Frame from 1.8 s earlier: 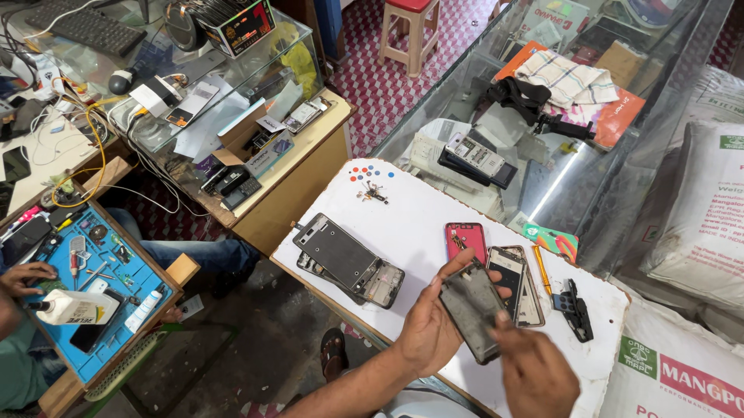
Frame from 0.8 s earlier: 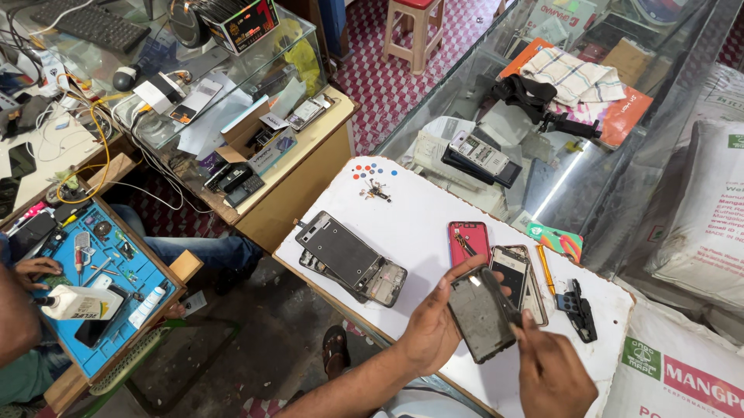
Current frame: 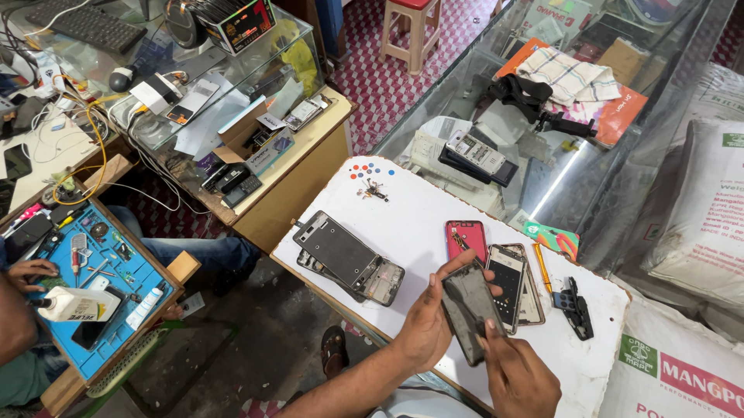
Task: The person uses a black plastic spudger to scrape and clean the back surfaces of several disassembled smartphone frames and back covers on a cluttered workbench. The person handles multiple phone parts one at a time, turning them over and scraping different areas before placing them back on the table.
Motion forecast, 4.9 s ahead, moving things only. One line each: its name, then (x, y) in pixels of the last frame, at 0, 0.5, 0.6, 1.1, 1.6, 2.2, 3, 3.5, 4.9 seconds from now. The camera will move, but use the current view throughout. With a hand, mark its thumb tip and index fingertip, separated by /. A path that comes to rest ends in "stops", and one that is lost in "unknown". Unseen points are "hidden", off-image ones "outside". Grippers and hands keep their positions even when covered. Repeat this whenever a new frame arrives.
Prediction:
black plastic spudger tool: (473, 317) (495, 313) (471, 322) (493, 313) (508, 300) (502, 300) (493, 312) (471, 323) (477, 321)
right hand: (487, 339)/(495, 316) (493, 333)/(498, 322) (483, 343)/(492, 318) (494, 334)/(498, 324) (512, 329)/(521, 315) (505, 333)/(513, 315) (497, 336)/(499, 331) (486, 337)/(492, 328) (485, 338)/(488, 333)

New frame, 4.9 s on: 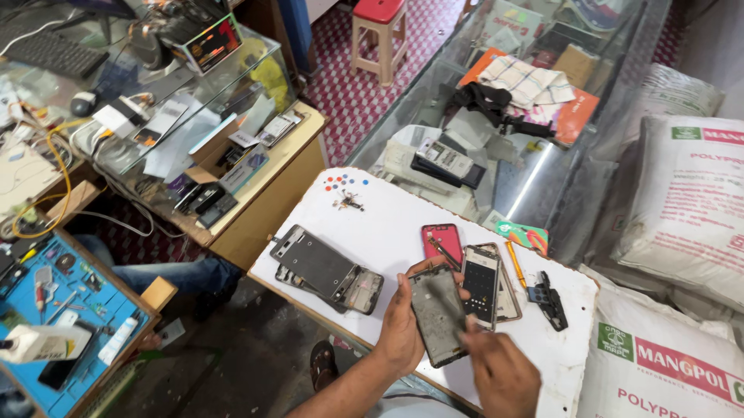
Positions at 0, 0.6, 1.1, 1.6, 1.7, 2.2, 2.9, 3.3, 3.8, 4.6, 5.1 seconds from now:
grey phone screen panel: (441, 315) (438, 312) (437, 314) (437, 315) (437, 315) (436, 316) (438, 314) (439, 307) (446, 309) (446, 307) (437, 280)
black plastic spudger tool: (457, 319) (441, 315) (452, 313) (451, 305) (452, 304) (457, 298) (470, 296) (447, 316) (470, 302) (469, 303) (470, 284)
left hand: (396, 274)/(440, 259) (399, 270)/(441, 259) (400, 271)/(443, 256) (400, 271)/(446, 260) (401, 272)/(448, 260) (399, 272)/(448, 260) (403, 275)/(446, 258) (400, 270)/(441, 254) (406, 270)/(446, 253) (409, 273)/(447, 254) (397, 242)/(433, 232)
right hand: (466, 335)/(468, 330) (454, 334)/(458, 311) (460, 330)/(463, 309) (462, 330)/(469, 308) (464, 329)/(471, 306) (470, 324)/(475, 302) (472, 322)/(477, 313) (460, 332)/(463, 310) (479, 318)/(481, 300) (473, 321)/(482, 308) (481, 312)/(490, 299)

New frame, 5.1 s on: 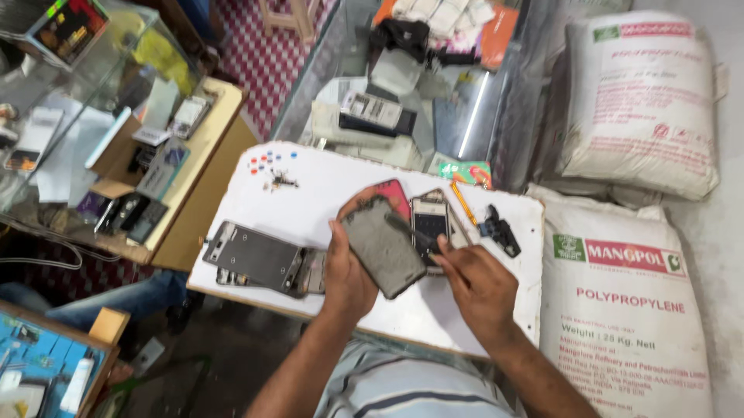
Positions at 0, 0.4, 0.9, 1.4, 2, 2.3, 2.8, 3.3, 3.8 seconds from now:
grey phone screen panel: (384, 246) (366, 205) (393, 257) (380, 274) (388, 271) (401, 279) (395, 278) (385, 275) (385, 274)
black plastic spudger tool: (420, 240) (400, 252) (404, 260) (402, 276) (406, 282) (409, 280) (415, 264) (419, 262) (399, 288)
left hand: (331, 220)/(370, 197) (292, 184)/(343, 150) (347, 232)/(378, 205) (328, 250)/(366, 219) (334, 245)/(376, 219) (350, 250)/(393, 223) (337, 246)/(382, 220) (328, 249)/(370, 222) (326, 249)/(370, 221)
right hand: (436, 266)/(442, 250) (419, 266)/(425, 252) (419, 268)/(421, 264) (419, 289)/(415, 280) (422, 290)/(421, 285) (426, 286)/(425, 269) (426, 284)/(428, 273) (428, 279)/(429, 273) (414, 297)/(414, 276)

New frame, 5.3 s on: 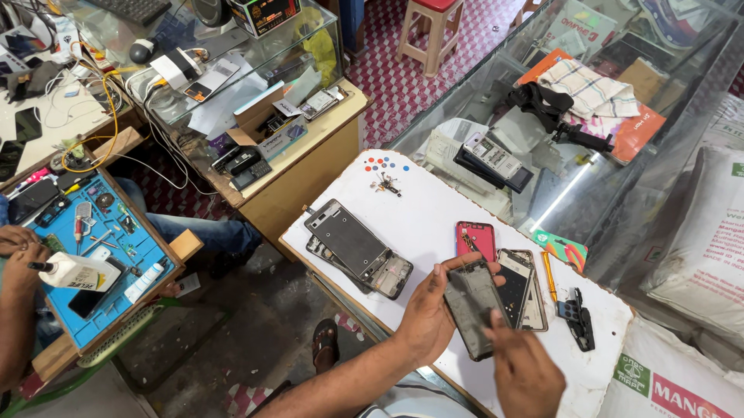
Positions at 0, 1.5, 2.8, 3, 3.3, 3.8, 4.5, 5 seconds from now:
grey phone screen panel: (477, 309) (478, 309) (477, 313) (476, 314) (476, 308) (477, 302) (460, 298) (463, 302)
black plastic spudger tool: (482, 313) (493, 307) (472, 321) (484, 317) (483, 308) (499, 301) (458, 314) (501, 285)
left hand: (434, 265)/(478, 257) (437, 265)/(479, 258) (438, 271)/(477, 261) (437, 272)/(474, 262) (437, 267)/(472, 257) (436, 259)/(473, 249) (421, 253)/(448, 253) (432, 250)/(458, 257)
right hand: (494, 333)/(493, 315) (495, 328)/(504, 307) (485, 340)/(490, 320) (491, 338)/(495, 318) (490, 335)/(496, 312) (502, 320)/(508, 315) (471, 331)/(474, 316) (507, 305)/(508, 298)

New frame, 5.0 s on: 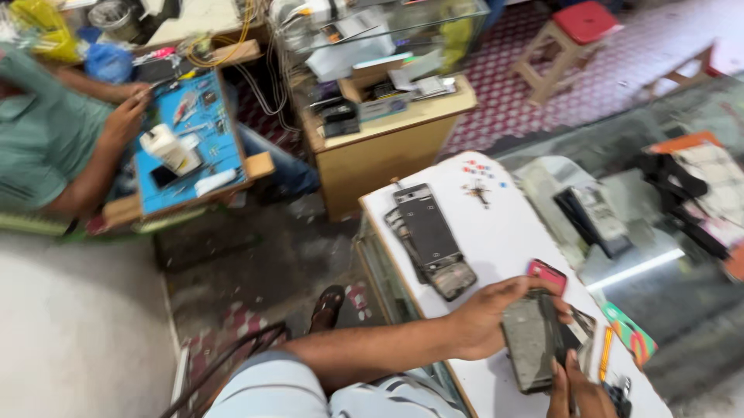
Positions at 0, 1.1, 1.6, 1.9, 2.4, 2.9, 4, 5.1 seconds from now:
grey phone screen panel: (534, 340) (553, 350) (552, 356) (557, 349) (568, 312) (598, 341) (592, 345) (564, 340)
black plastic spudger tool: (556, 340) (567, 363) (554, 358) (568, 363) (591, 375) (574, 350) (567, 358) (631, 394)
left hand: (522, 277)/(544, 295) (555, 324)/(565, 309) (553, 312)/(566, 310) (548, 293)/(569, 298) (530, 248)/(559, 244) (553, 294)/(571, 271) (562, 336)/(572, 307) (540, 321)/(551, 309)
right hand: (554, 362)/(558, 356) (560, 383)/(578, 373) (548, 381)/(567, 371) (556, 389)/(579, 374) (584, 398)/(600, 394) (570, 377)/(601, 364) (580, 395)/(593, 381) outside

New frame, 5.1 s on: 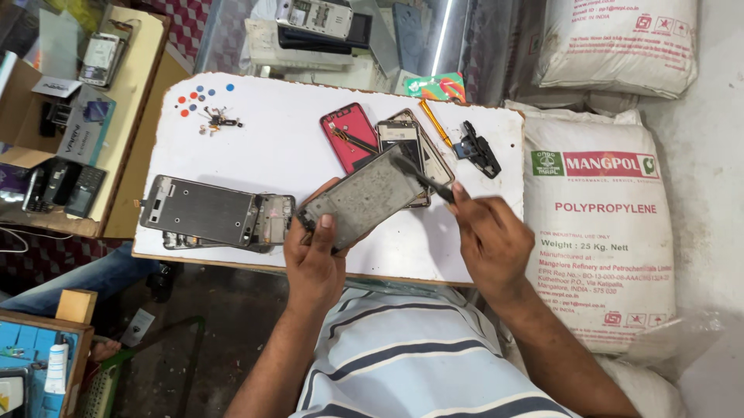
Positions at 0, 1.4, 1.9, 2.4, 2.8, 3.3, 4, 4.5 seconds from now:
grey phone screen panel: (362, 200) (362, 202) (348, 179) (361, 190) (367, 202) (363, 200) (362, 187) (375, 200)
black plastic spudger tool: (431, 185) (434, 196) (426, 192) (407, 195) (422, 203) (415, 208) (403, 196) (418, 190)
left hand: (326, 213)/(335, 186) (328, 209)/(338, 186) (319, 207)/(320, 182) (328, 213)/(331, 189) (330, 210)/(338, 195) (320, 203)/(334, 191) (327, 213)/(331, 193) (326, 205)/(344, 186)
right hand: (457, 210)/(459, 187) (446, 221)/(447, 217) (427, 209)/(429, 201) (423, 210)/(422, 203) (433, 216)/(434, 203) (429, 220)/(427, 210) (422, 214)/(415, 201) (446, 206)/(444, 192)

